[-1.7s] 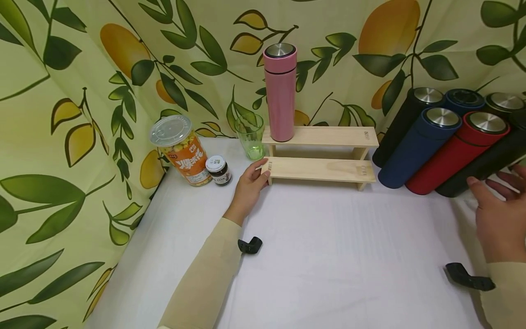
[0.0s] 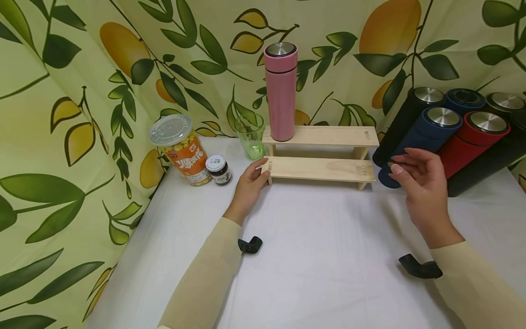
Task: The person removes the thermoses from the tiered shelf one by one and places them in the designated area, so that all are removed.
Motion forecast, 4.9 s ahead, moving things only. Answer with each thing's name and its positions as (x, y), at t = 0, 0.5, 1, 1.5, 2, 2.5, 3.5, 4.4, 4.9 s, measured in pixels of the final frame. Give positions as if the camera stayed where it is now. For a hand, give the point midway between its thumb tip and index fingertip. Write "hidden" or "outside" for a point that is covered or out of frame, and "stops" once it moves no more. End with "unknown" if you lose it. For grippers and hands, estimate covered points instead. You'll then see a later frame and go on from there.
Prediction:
pink thermos with steel cap: (282, 92) (282, 92) (282, 92) (282, 92) (282, 92) (281, 92) (284, 94) (303, 108) (316, 120)
right hand: (406, 158) (361, 145) (334, 126) (304, 114) (293, 103) (286, 100) (287, 102) (305, 118) (318, 130)

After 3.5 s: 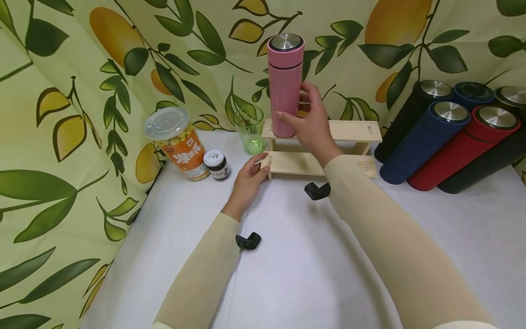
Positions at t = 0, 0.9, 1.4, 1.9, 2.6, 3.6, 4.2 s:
pink thermos with steel cap: (285, 87) (305, 101) (318, 114) (337, 135) (368, 151) (416, 167) (451, 173)
right hand: (289, 95) (307, 112) (320, 125) (338, 144) (368, 161) (416, 176) (447, 182)

